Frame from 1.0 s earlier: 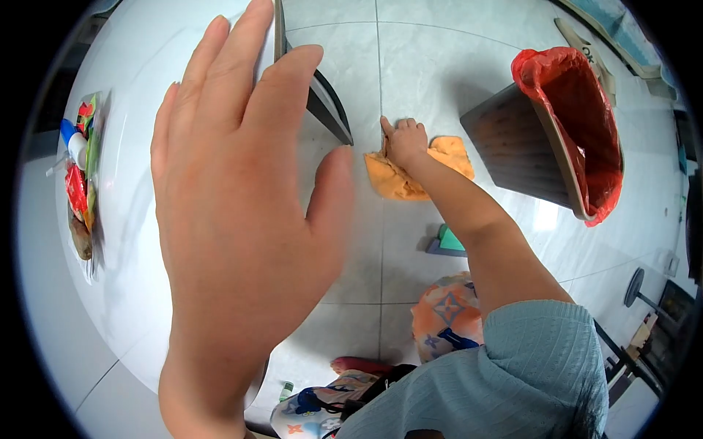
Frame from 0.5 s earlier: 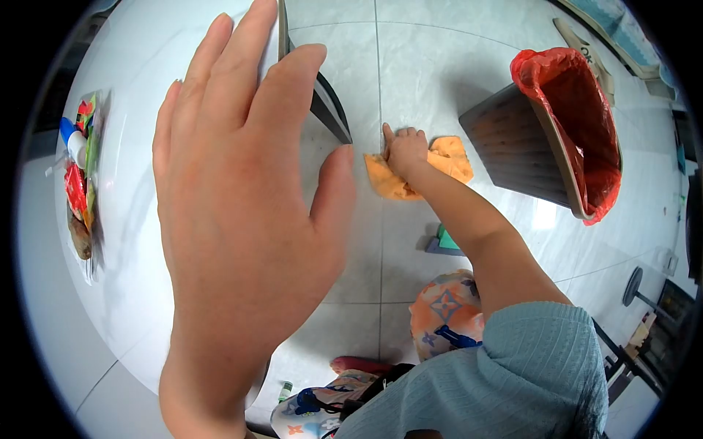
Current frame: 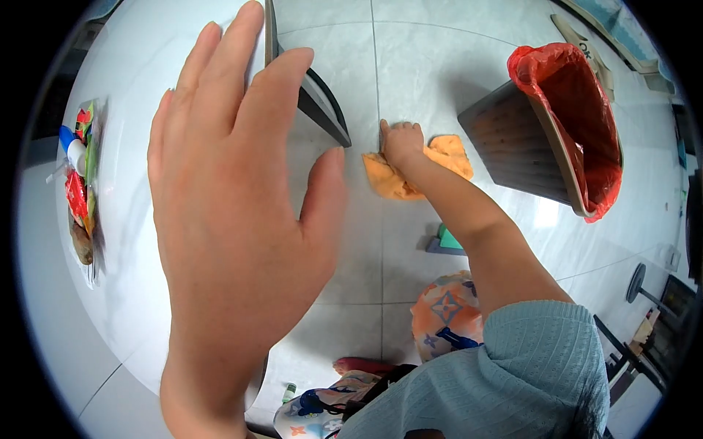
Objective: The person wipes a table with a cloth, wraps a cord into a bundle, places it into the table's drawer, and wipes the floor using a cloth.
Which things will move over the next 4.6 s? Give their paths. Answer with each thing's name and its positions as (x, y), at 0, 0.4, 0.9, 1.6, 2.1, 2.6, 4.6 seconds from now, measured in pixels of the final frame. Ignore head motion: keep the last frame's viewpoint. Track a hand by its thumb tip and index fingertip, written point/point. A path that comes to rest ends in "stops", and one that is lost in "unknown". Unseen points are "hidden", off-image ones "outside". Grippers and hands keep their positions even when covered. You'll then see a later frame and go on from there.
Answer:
right hand: (391, 142)/(385, 122) (395, 135)/(388, 115) (396, 141)/(388, 120) (392, 145)/(385, 123) (394, 142)/(384, 124) (396, 139)/(385, 117) (304, 147)/(301, 133)

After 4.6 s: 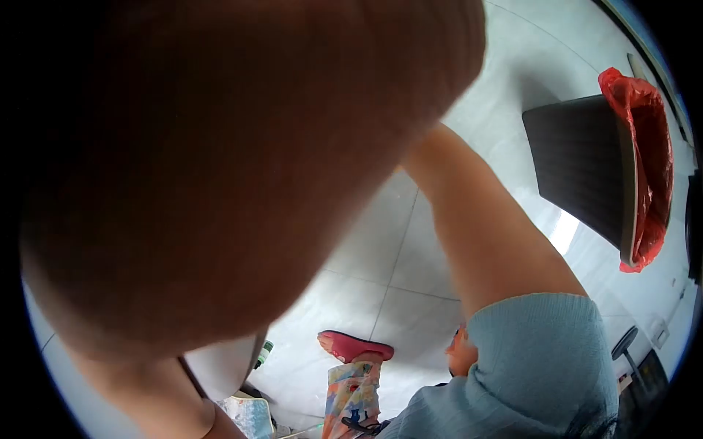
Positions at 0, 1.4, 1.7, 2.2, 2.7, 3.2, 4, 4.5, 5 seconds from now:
orange cloth: hidden (397, 145) (421, 170) (406, 189) hidden hidden (413, 192) (390, 174) (419, 189)
right hand: (351, 93)/(351, 78) (351, 110)/(352, 100) (382, 169)/(381, 159) (358, 119)/(364, 112) (356, 115)/(357, 110) (346, 86)/(355, 77) (372, 145)/(371, 138) (351, 112)/(355, 109) (365, 119)/(366, 110)

